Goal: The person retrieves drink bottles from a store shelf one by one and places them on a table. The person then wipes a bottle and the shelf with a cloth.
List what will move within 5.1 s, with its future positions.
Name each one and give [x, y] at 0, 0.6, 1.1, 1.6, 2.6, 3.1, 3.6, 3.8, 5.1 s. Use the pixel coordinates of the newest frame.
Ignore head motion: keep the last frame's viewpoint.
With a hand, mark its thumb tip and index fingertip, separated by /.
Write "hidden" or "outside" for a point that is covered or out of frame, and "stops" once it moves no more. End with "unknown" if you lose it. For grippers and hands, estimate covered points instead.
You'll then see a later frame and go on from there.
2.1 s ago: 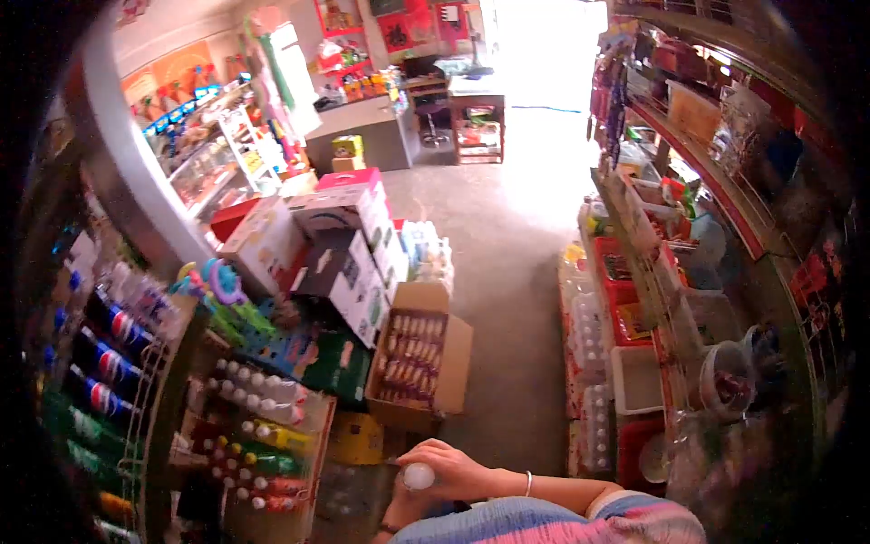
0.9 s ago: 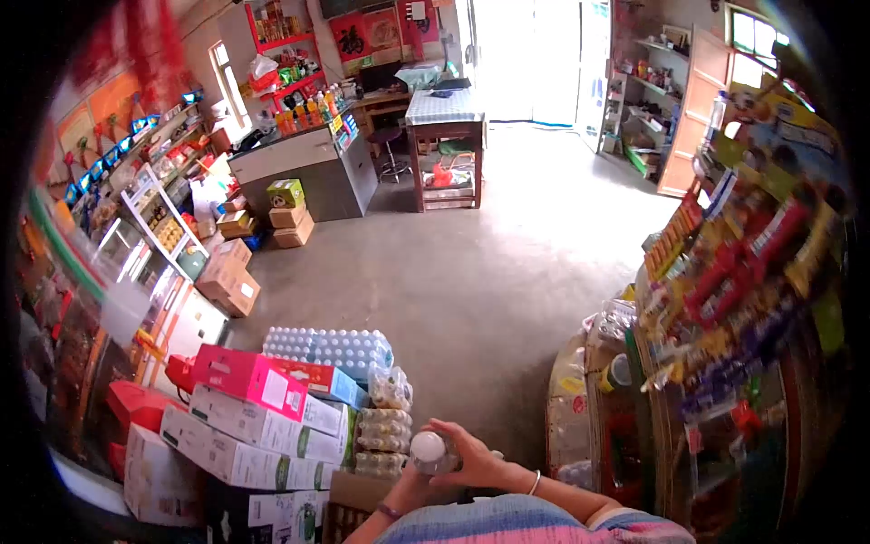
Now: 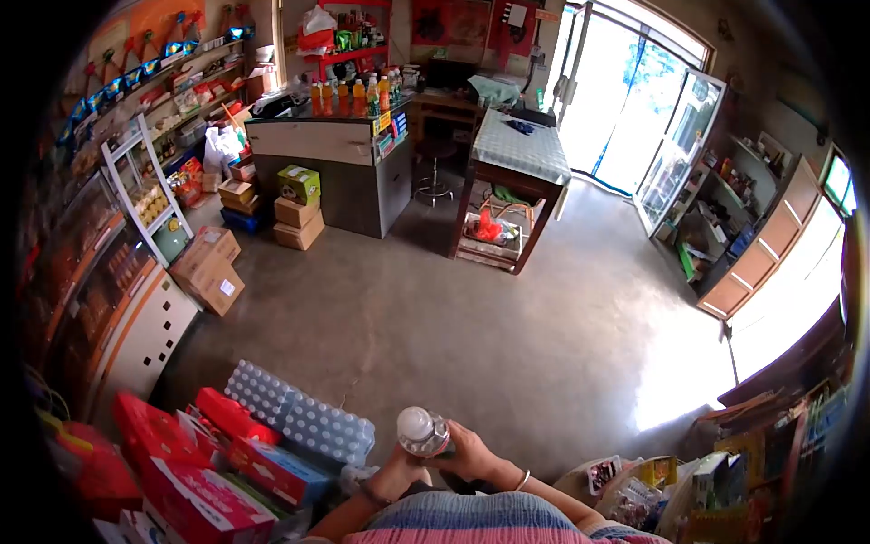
clear bottle with green label and white cap: [423, 434] [456, 264] [483, 192] [495, 138] [503, 122] [508, 125] [508, 125] hidden hidden
left hand: [424, 440]/[432, 433] [446, 270]/[450, 268] [466, 198]/[472, 202] [485, 142]/[485, 144] [508, 128]/[503, 126] [490, 146]/[487, 149] [485, 258]/[479, 257] [519, 300]/[509, 304] outside
right hand: [427, 465]/[432, 428] [461, 274]/[462, 252] [480, 193]/[483, 187] [486, 144]/[492, 138] [504, 131]/[508, 125] [508, 143]/[509, 137] [487, 219]/[483, 228] [482, 250]/[482, 261] outside

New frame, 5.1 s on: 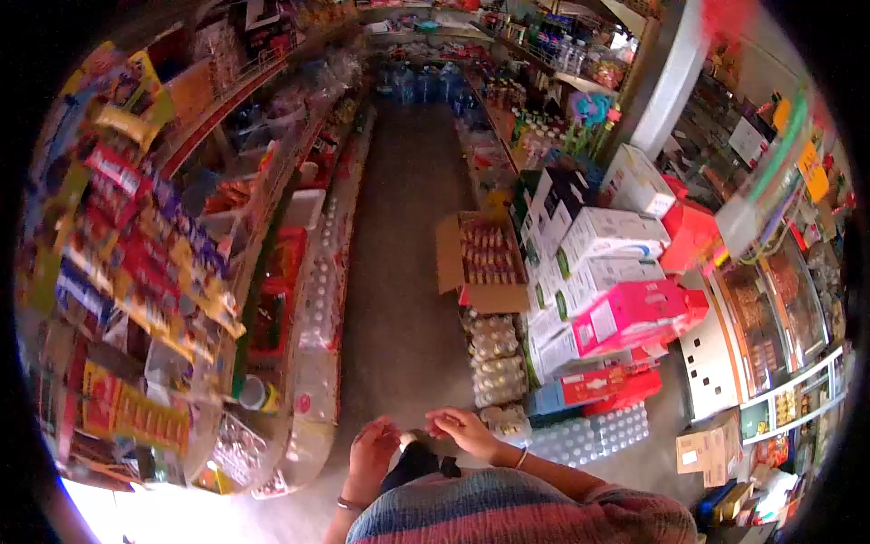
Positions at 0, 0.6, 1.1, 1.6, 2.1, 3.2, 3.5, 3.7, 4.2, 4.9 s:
clear bottle with green label and white cap: hidden hidden [519, 100] [519, 100] [519, 100] hidden hidden hidden [488, 93] [430, 109]
left hand: [377, 427]/[384, 421] [359, 241]/[364, 239] [372, 171]/[377, 172] [392, 107]/[396, 109] [427, 94]/[430, 95] [505, 86]/[509, 92] [508, 97]/[510, 99] [505, 109]/[508, 111] [495, 100]/[496, 105] [429, 106]/[427, 115]
right hand: [438, 418]/[429, 415] [404, 250]/[398, 252] [410, 160]/[406, 161] [414, 114]/[413, 116] [450, 102]/[449, 104] [514, 88]/[521, 89] [511, 92]/[518, 94] [507, 91]/[514, 93] [484, 74]/[493, 73] [426, 92]/[430, 97]

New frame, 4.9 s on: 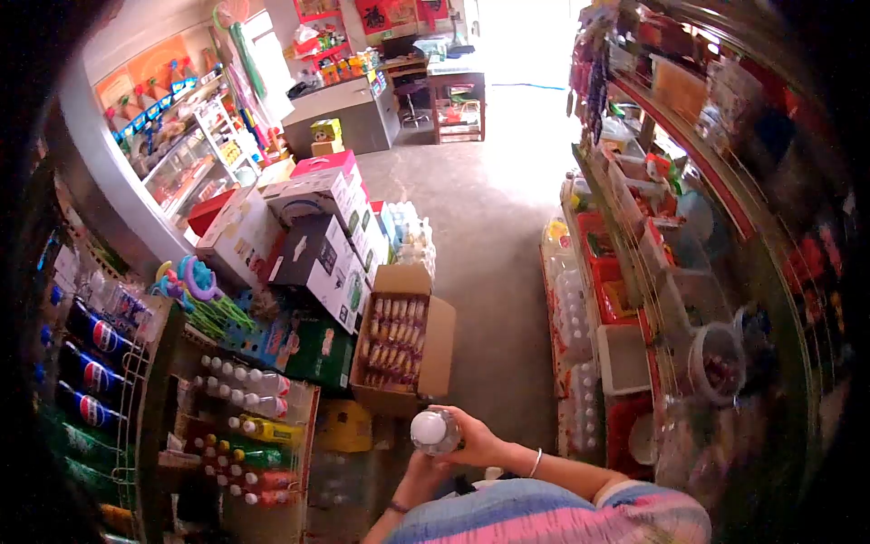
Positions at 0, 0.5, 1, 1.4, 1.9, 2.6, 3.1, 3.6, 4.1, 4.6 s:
clear bottle with green label and white cap: [435, 432] [468, 283] [479, 172] [484, 134] [470, 101] [471, 76] [453, 66] [445, 57] stops
left hand: [436, 446]/[443, 429] [464, 287]/[476, 287] [478, 174]/[487, 180] [477, 143]/[485, 146] [463, 108]/[470, 111] [463, 79]/[465, 82] [447, 68]/[450, 71] [442, 58]/[441, 59] stops
right hand: [437, 460]/[434, 411] [459, 298]/[463, 270] [480, 173]/[484, 162] [482, 130]/[485, 125] [465, 99]/[470, 97] [467, 75]/[469, 73] [449, 67]/[450, 63] [443, 60]/[445, 56] stops

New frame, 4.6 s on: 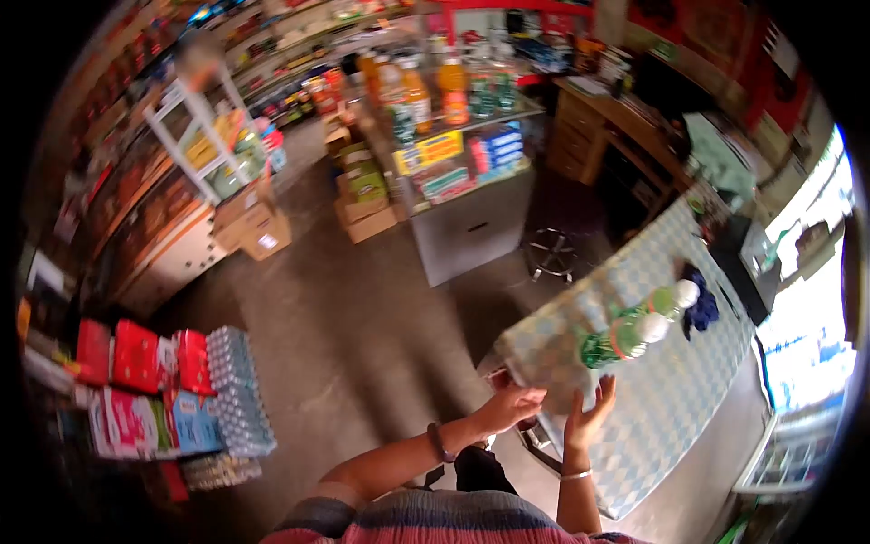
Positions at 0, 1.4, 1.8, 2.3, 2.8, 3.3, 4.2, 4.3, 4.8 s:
left hand: [536, 407]/[542, 393] outside/[175, 543] outside outside unknown
right hand: [576, 392]/[610, 375] [162, 526]/[158, 524] outside outside [119, 534]/[119, 535] unknown

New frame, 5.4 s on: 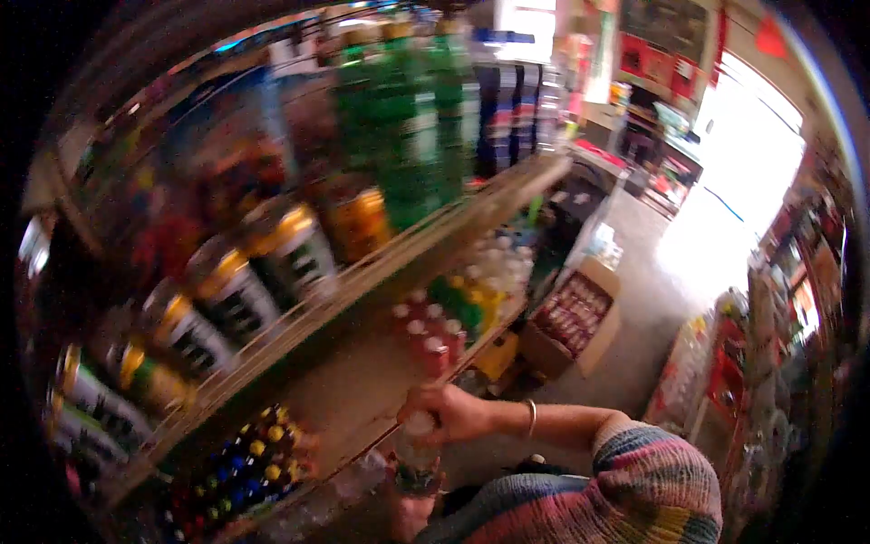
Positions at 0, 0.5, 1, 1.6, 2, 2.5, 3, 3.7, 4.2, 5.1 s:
clear bottle with green label and white cap: [419, 453] [641, 380] [681, 315] [696, 231] [711, 212] [703, 190] [699, 172] [709, 165] [702, 148] [694, 136]
left hand: [392, 470]/[407, 455] [599, 377]/[617, 384] [650, 313]/[662, 322] [687, 228]/[691, 239] [708, 225]/[706, 221] [707, 204]/[704, 199] [699, 181]/[696, 182] [703, 168]/[703, 171] [698, 151]/[699, 153] [695, 141]/[693, 139]
right hand: [421, 440]/[404, 418] [681, 355]/[677, 348] [703, 290]/[705, 286] [698, 229]/[702, 219] [714, 209]/[716, 204] [704, 192]/[706, 187] [700, 174]/[702, 171] [708, 167]/[710, 166] [700, 153]/[702, 149] [691, 143]/[692, 140]

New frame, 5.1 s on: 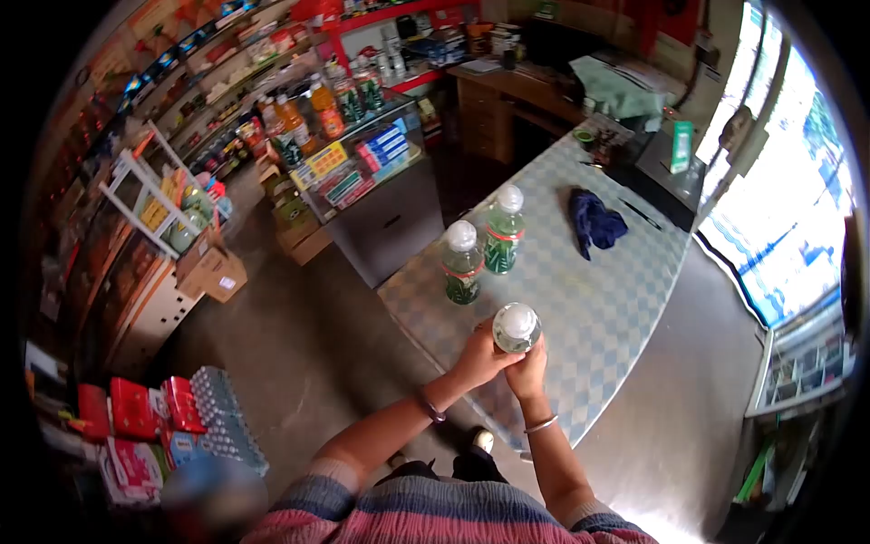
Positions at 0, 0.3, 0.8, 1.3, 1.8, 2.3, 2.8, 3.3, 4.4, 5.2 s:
left hand: [521, 355]/[516, 331] [524, 349]/[513, 318] [398, 460]/[396, 441] outside outside outside unknown
right hand: [501, 348]/[525, 323] [507, 346]/[522, 324] [447, 439]/[456, 415] outside outside outside outside unknown

